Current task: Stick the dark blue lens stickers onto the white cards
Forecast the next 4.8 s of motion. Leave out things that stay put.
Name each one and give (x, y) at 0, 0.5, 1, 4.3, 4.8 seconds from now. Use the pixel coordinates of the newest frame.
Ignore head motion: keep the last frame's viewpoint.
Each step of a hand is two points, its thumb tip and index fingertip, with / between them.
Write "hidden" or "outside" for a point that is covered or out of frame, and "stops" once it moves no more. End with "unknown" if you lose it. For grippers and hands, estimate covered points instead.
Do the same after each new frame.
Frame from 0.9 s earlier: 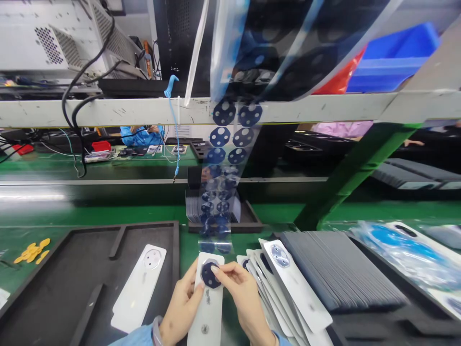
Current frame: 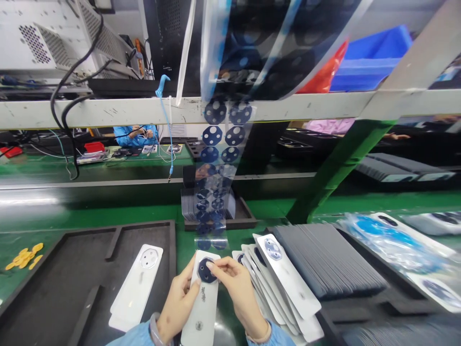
white card: (201, 304) (200, 303) (199, 303) hidden (268, 263)
dark blue lens sticker: (207, 270) (205, 271) (205, 271) hidden (264, 240)

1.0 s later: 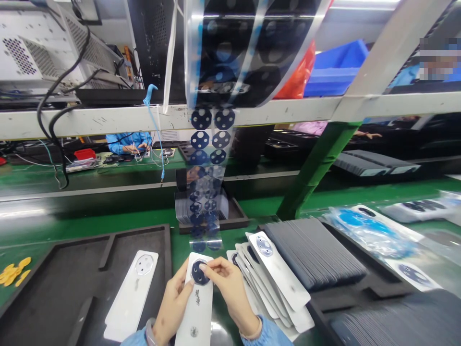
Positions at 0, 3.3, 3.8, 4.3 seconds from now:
white card: (195, 306) hidden (260, 260) (276, 266)
dark blue lens sticker: (200, 273) hidden (255, 239) (270, 247)

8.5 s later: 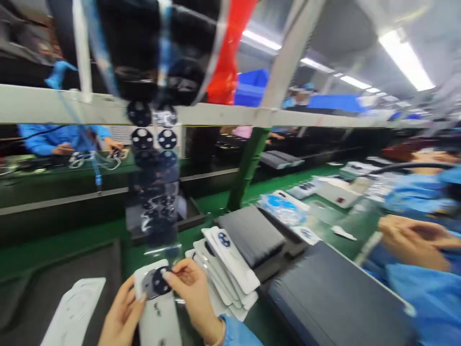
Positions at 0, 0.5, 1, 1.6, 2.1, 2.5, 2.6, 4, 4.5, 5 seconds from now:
white card: (158, 309) (164, 323) (163, 324) (163, 325) (162, 327) (163, 331) (162, 332) (234, 271) stops
white card: (68, 317) (68, 317) (68, 317) (68, 317) (68, 317) (68, 317) (68, 317) outside outside (124, 333)
dark blue lens sticker: (162, 281) (160, 291) (161, 289) (161, 290) (159, 291) (157, 295) (157, 295) (223, 248) stops
dark blue lens sticker: hidden hidden hidden hidden hidden hidden hidden (167, 257) (147, 280) (152, 278)
left hand: (146, 296)/(139, 278) (146, 301)/(146, 279) (146, 303)/(147, 280) (147, 304)/(149, 280) (147, 302)/(145, 284) (155, 307)/(146, 289) (154, 306)/(143, 289) (79, 311)/(49, 315) (83, 297)/(100, 291) (123, 279)/(134, 279)
right hand: (164, 277)/(172, 275) (158, 287)/(166, 290) (158, 288)/(167, 289) (159, 288)/(167, 292) (157, 291)/(172, 270) (158, 285)/(154, 292) (160, 283)/(153, 292) (165, 261)/(172, 235) (160, 281)/(148, 258) (167, 287)/(153, 296)

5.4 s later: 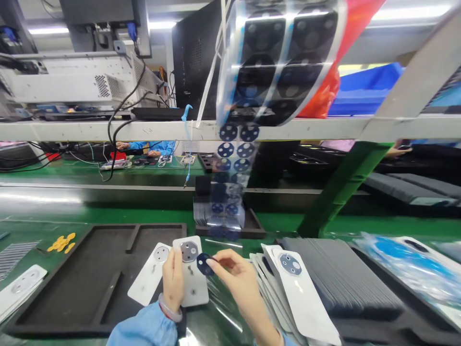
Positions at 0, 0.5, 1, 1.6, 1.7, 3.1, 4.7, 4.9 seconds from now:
white card: (192, 272) (198, 286) (197, 287) (202, 284) (205, 287) (294, 284) (297, 279) (297, 279)
small stack of white cards: (19, 291) (19, 291) (19, 291) (19, 291) (19, 291) (19, 291) hidden outside
dark blue lens sticker: (205, 263) (198, 262) (198, 263) (200, 260) (204, 262) (281, 253) stops
left hand: (179, 246)/(188, 249) (185, 254)/(195, 254) (187, 254)/(195, 254) (200, 263)/(201, 253) (203, 266)/(203, 254) (68, 263)/(83, 249) unknown
right hand: (211, 259)/(215, 261) (199, 259)/(203, 260) (200, 259)/(203, 260) (205, 256)/(220, 238) (205, 255)/(215, 241) (285, 287)/(273, 270) (160, 277)/(169, 258) (161, 269)/(168, 255)

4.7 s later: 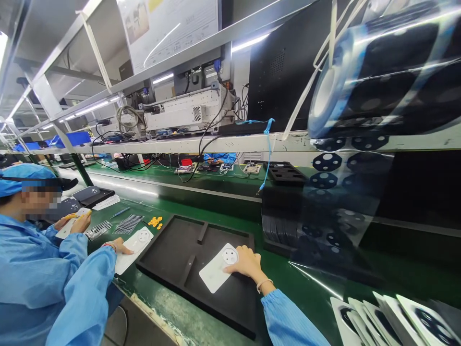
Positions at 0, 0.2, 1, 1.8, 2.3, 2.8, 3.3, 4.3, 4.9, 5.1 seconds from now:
white card: (219, 267) (220, 266) (278, 280) (255, 255) (278, 275) (281, 280) (270, 266) (298, 302) stops
small stack of white cards: hidden (134, 232) (230, 269) (238, 260) stops
dark blue lens sticker: hidden hidden hidden (324, 264) (291, 264) (292, 267) (287, 277) (297, 273) stops
right hand: (227, 270)/(235, 257) (228, 264)/(234, 254) (291, 262)/(294, 254) (318, 264)/(317, 252) (291, 272)/(292, 247) (291, 273)/(288, 255) (282, 280)/(284, 283) (300, 272)/(302, 280) stops

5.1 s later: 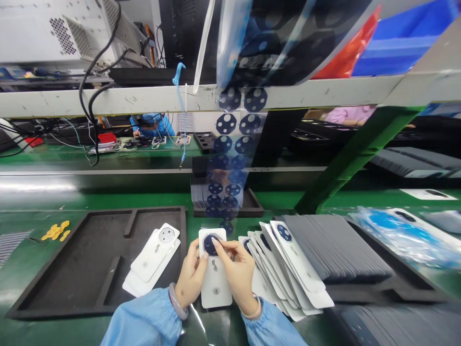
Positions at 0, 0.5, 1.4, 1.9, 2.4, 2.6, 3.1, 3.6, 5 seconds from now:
white card: (215, 268) (211, 272) (204, 254) (295, 255) (302, 264) stops
white card: (156, 253) (156, 253) (156, 253) (159, 245) (155, 239) (156, 249) (181, 269) (201, 263) (206, 276)
dark blue lens sticker: (212, 244) (206, 247) (200, 235) (288, 235) (289, 239) stops
dark blue lens sticker: hidden hidden hidden hidden (224, 227) (221, 229) (218, 246) (206, 245) (204, 250)
left hand: (207, 251)/(207, 239) (202, 246)/(201, 245) (202, 241)/(193, 235) (170, 234)/(153, 223) (164, 227)/(157, 225) (165, 222)/(166, 221) (192, 233)/(196, 225) (189, 238)/(186, 227) (207, 255)/(201, 239)
right hand: (217, 242)/(218, 246) (209, 248)/(211, 249) (201, 288)/(207, 237) (298, 261)/(288, 243) (222, 233)/(230, 212) (224, 231)/(225, 216) (235, 254)/(216, 253) (210, 242)/(212, 235) (210, 238)/(209, 234)

